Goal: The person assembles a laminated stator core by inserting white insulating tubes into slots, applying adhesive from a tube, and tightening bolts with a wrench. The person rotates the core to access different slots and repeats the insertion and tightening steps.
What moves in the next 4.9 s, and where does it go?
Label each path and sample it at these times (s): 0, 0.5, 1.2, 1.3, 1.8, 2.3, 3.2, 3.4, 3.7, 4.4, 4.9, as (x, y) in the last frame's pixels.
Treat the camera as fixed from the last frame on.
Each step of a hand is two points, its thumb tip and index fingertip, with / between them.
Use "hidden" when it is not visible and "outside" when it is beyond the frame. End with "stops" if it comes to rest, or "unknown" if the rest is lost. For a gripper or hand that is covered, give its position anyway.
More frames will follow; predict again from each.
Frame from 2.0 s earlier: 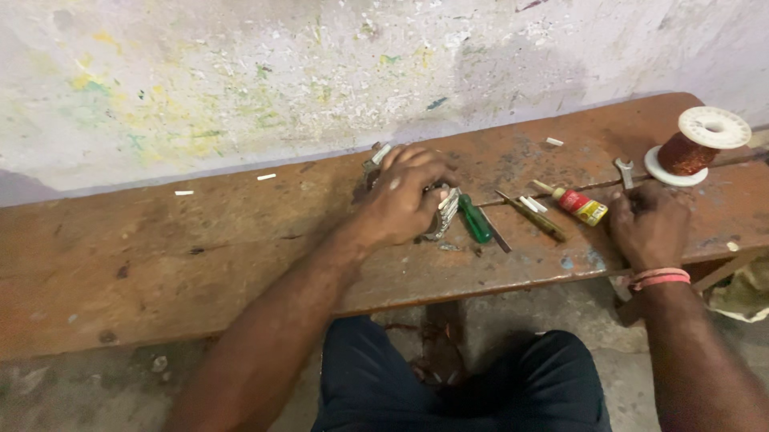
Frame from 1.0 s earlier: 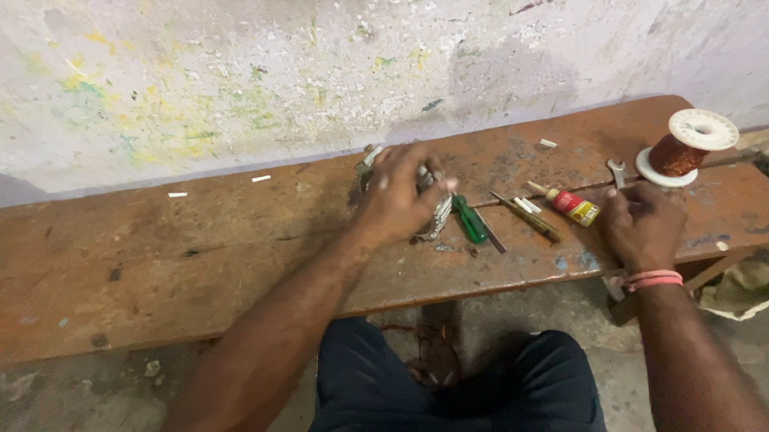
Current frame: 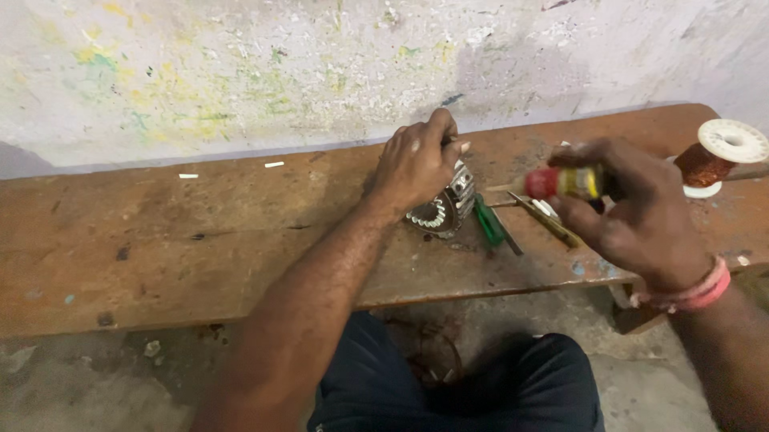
red and yellow glue bottle: (559, 184) (510, 164) (508, 162) (508, 161) (513, 158) (514, 159) (534, 162) (526, 167) (520, 166) (513, 163) (563, 148)
left hand: (462, 143)/(449, 133) (466, 146)/(450, 133) (470, 145)/(452, 133) (471, 144)/(453, 132) (469, 145)/(451, 134) (466, 143)/(452, 132) (455, 199)/(458, 178) (457, 200)/(458, 181) (455, 201)/(456, 181) (455, 204)/(458, 186) (449, 201)/(449, 177)
right hand: (557, 201)/(559, 168) (506, 181)/(511, 138) (504, 180)/(508, 140) (504, 178)/(508, 139) (507, 173)/(514, 137) (513, 171)/(518, 139) (530, 179)/(542, 136) (518, 173)/(530, 139) (510, 179)/(525, 139) (500, 179)/(522, 139) (559, 153)/(576, 131)

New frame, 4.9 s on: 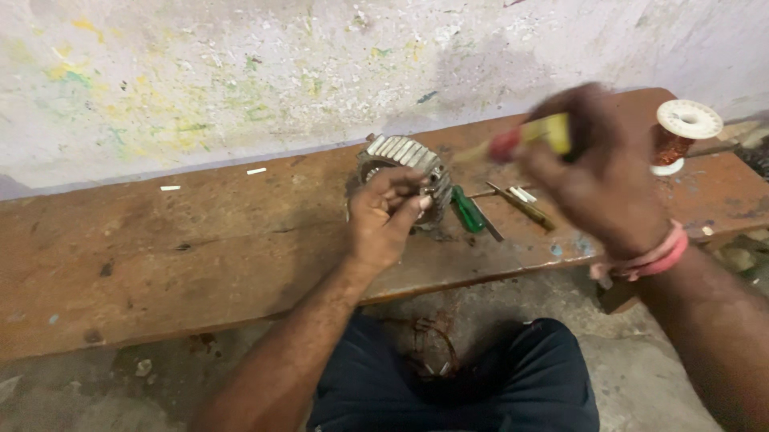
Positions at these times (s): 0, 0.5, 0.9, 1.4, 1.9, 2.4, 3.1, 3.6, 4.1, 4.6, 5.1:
stator core with white insulating tubes: (405, 181) (405, 181) (421, 186) (417, 187) (414, 186) stops
red and yellow glue bottle: (526, 139) (588, 184) (582, 188) stops
left hand: (424, 198)/(422, 175) (435, 185)/(435, 174) (442, 195)/(446, 185) (439, 190)/(449, 180) (450, 200)/(448, 182) (449, 194)/(448, 180) (451, 194)/(451, 169) (442, 186)/(444, 168) (445, 187)/(437, 171) (445, 188)/(439, 172) (453, 194)/(449, 165)
right hand: (520, 144)/(534, 122) (585, 192)/(609, 188) (575, 197)/(599, 188) (570, 198)/(592, 187) (570, 200)/(590, 190) (568, 198)/(591, 190) (570, 197)/(593, 189) stops

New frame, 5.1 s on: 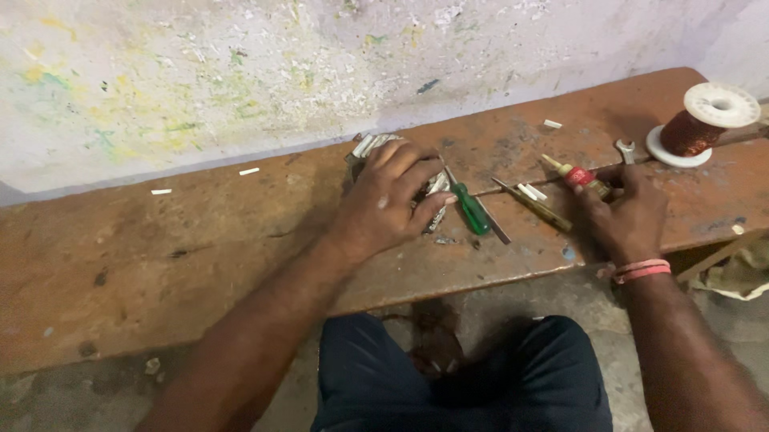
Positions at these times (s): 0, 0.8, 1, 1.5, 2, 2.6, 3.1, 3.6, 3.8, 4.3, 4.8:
left hand: (444, 195)/(439, 164) (439, 189)/(448, 168) (439, 192)/(439, 177) (430, 191)/(436, 173) (437, 194)/(439, 171) (433, 191)/(433, 155) (435, 185)/(434, 163) (434, 188)/(429, 161) (448, 188)/(418, 161) (373, 164)/(356, 121) (378, 168)/(363, 132)
right hand: (579, 185)/(602, 181) (576, 183)/(603, 182) (575, 184)/(607, 181) (576, 184)/(604, 185) (572, 183)/(603, 184) (574, 184)/(602, 189) (572, 181)/(603, 183) (577, 183)/(605, 184) (573, 186)/(602, 183) (608, 180)/(620, 183) (421, 183)/(436, 167)

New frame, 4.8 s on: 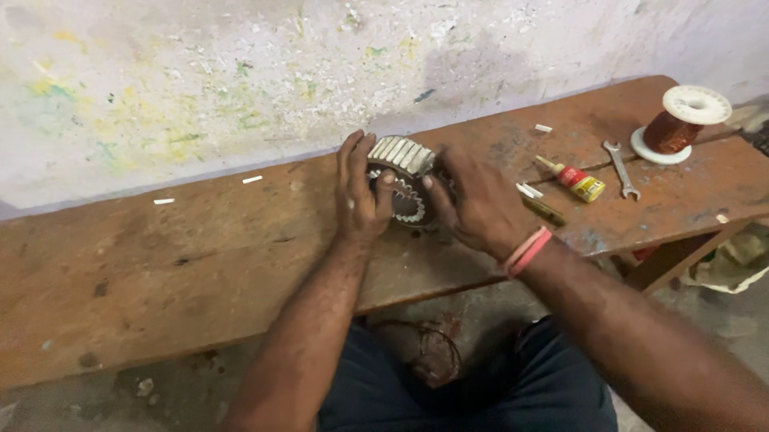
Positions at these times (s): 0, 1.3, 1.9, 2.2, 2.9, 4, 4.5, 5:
silver open-ended wrench: (621, 169) (621, 169) (621, 169) (621, 169) (621, 169) (622, 169) (663, 164) (482, 173)
right hand: (430, 181)/(443, 166) (419, 169)/(439, 174) (425, 167)/(437, 178) (425, 172)/(439, 170) (426, 169)/(441, 167) (628, 186)/(634, 176) (658, 188)/(659, 185) (483, 172)/(498, 190)

